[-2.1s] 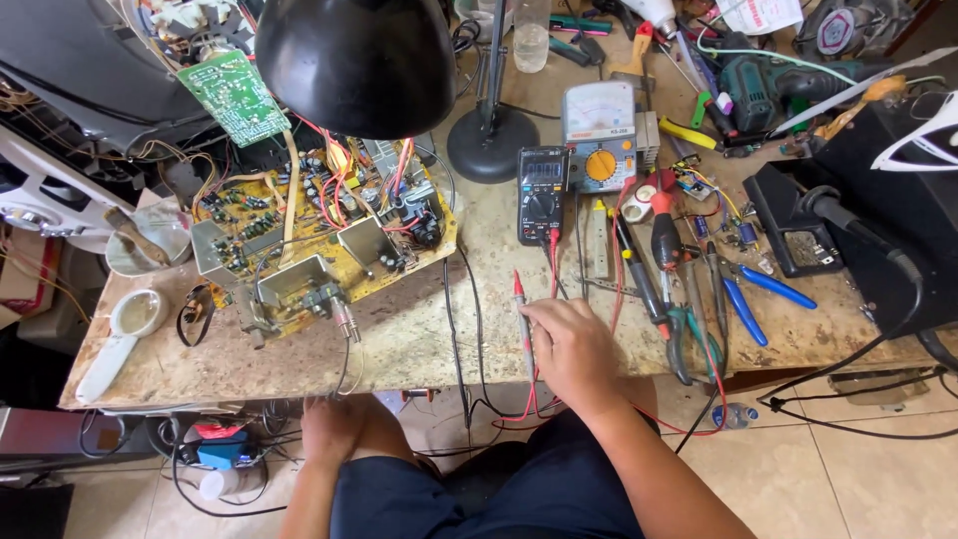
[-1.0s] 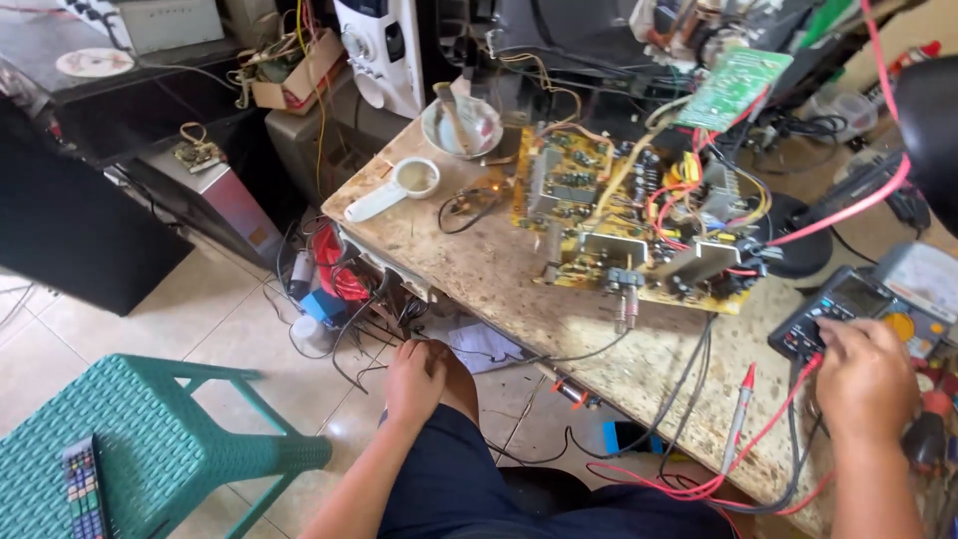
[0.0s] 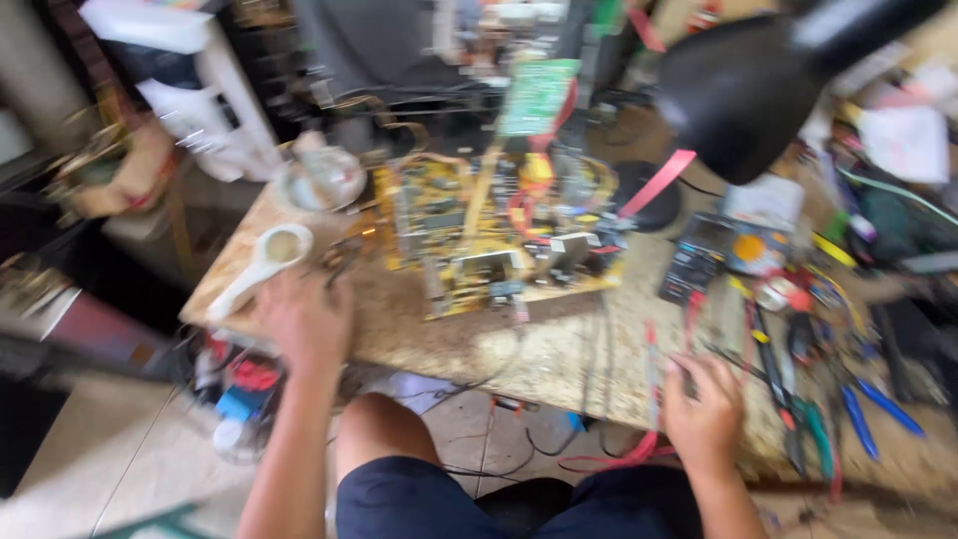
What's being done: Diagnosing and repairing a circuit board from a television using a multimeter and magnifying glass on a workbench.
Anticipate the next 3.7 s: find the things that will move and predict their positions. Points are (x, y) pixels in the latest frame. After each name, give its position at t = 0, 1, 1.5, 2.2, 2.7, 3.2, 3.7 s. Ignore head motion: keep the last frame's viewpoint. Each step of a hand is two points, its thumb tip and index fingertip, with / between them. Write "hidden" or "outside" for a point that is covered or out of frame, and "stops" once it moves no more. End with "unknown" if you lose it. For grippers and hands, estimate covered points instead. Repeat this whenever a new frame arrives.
black TV remote control: outside outside outside outside outside (332, 483) (327, 394)
left hand: (341, 280)/(326, 280) (311, 298)/(310, 282) (306, 335)/(297, 313) outside outside (376, 466)/(375, 454) (426, 472)/(407, 455)
right hand: (676, 367)/(674, 358) (806, 405)/(811, 390) (691, 360)/(696, 338) unknown

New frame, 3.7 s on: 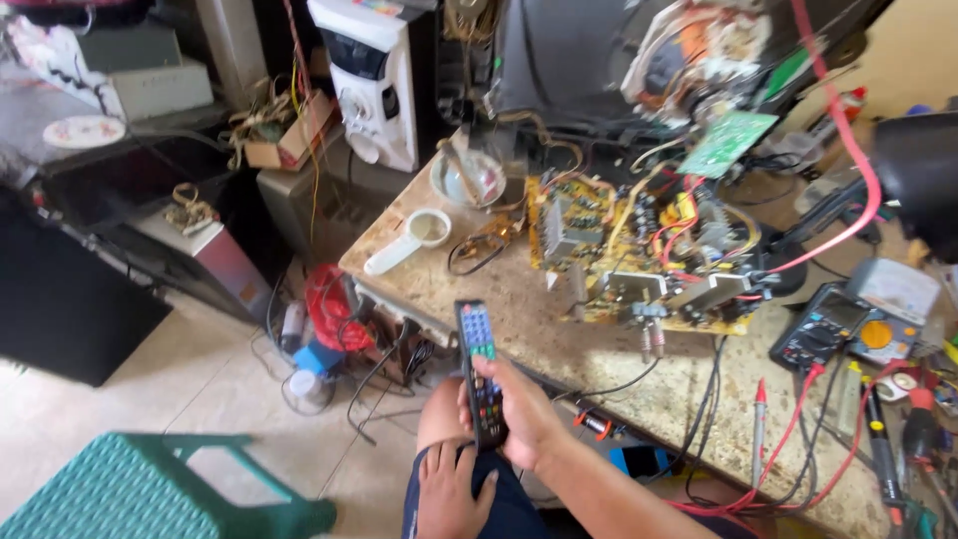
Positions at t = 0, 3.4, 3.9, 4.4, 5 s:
black TV remote control: (479, 371) outside hidden hidden hidden
left hand: (495, 475)/(479, 453) outside (290, 445)/(257, 448) (609, 339)/(643, 331) (622, 331)/(647, 311)
right hand: (475, 361)/(466, 360) (533, 498)/(518, 492) (662, 362)/(645, 350) (652, 346)/(636, 348) (645, 357)/(631, 347)

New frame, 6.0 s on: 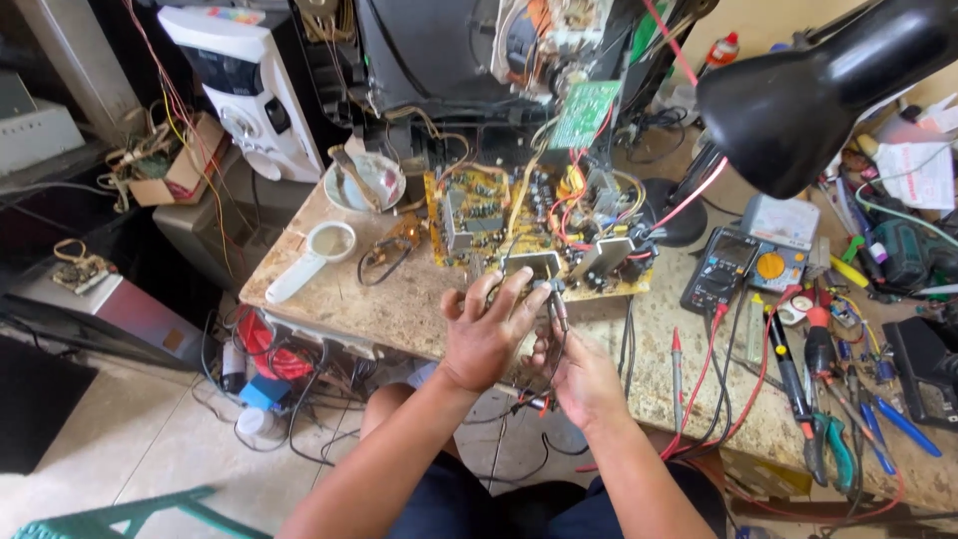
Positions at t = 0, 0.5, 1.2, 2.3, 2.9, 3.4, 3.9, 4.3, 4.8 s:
left hand: (526, 301)/(541, 294) (525, 302)/(539, 295) (531, 300)/(543, 290) (531, 301)/(543, 294) (533, 303)/(543, 295) (533, 301)/(542, 292) (534, 339)/(551, 288) (530, 314)/(550, 288) (531, 340)/(550, 284)
right hand: (558, 321)/(541, 330) (564, 329)/(545, 336) (568, 325)/(549, 333) (574, 322)/(555, 332) (574, 323)/(556, 336) (567, 337)/(549, 348) (571, 338)/(551, 345) (571, 331)/(554, 337) (568, 331)/(553, 325)

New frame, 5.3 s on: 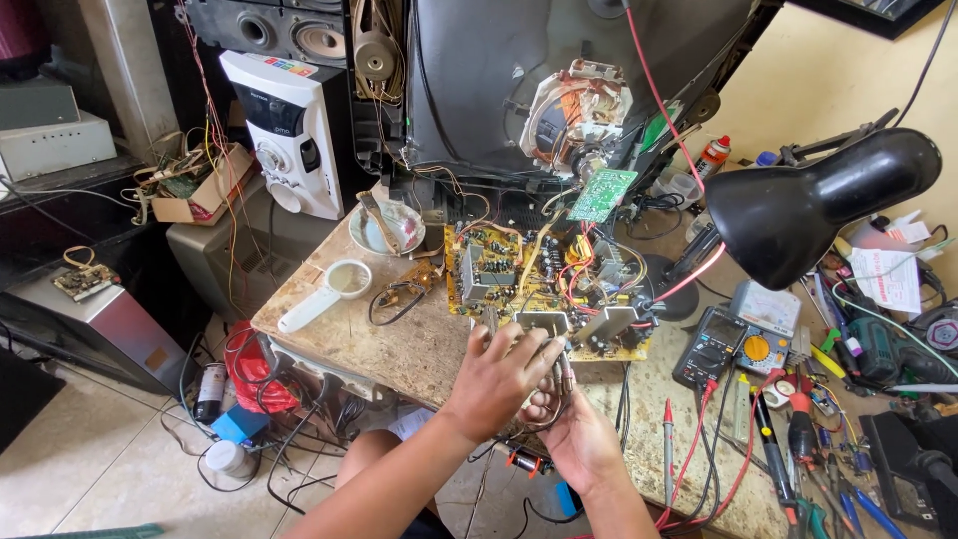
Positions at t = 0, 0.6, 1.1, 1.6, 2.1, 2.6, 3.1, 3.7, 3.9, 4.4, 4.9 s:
left hand: (525, 386)/(556, 339) (504, 390)/(500, 360) (400, 399)/(377, 382) (426, 396)/(414, 386) (476, 379)/(473, 357) (368, 392)/(350, 377) (328, 398)/(319, 390) (330, 391)/(323, 391) (342, 389)/(314, 381) (509, 371)/(485, 374) (480, 366)/(436, 322)
right hand: (573, 385)/(545, 381) (553, 379)/(566, 389) (558, 365)/(562, 376) (547, 383)/(566, 391) (546, 378)/(553, 394) (547, 383)/(556, 394) (577, 386)/(541, 383) (568, 384)/(542, 382) (564, 383)/(542, 381) stops

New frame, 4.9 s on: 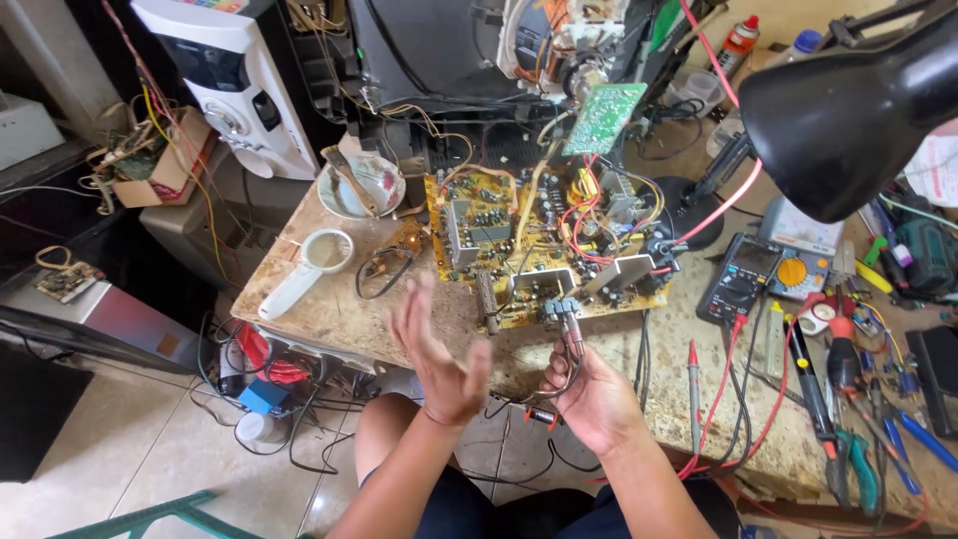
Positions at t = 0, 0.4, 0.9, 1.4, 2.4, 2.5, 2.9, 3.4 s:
left hand: (481, 340)/(425, 296) (439, 306)/(407, 236) (449, 310)/(415, 239) (447, 311)/(414, 242) (455, 300)/(447, 238) (454, 303)/(446, 238) (305, 373)/(272, 362) (335, 373)/(324, 368)

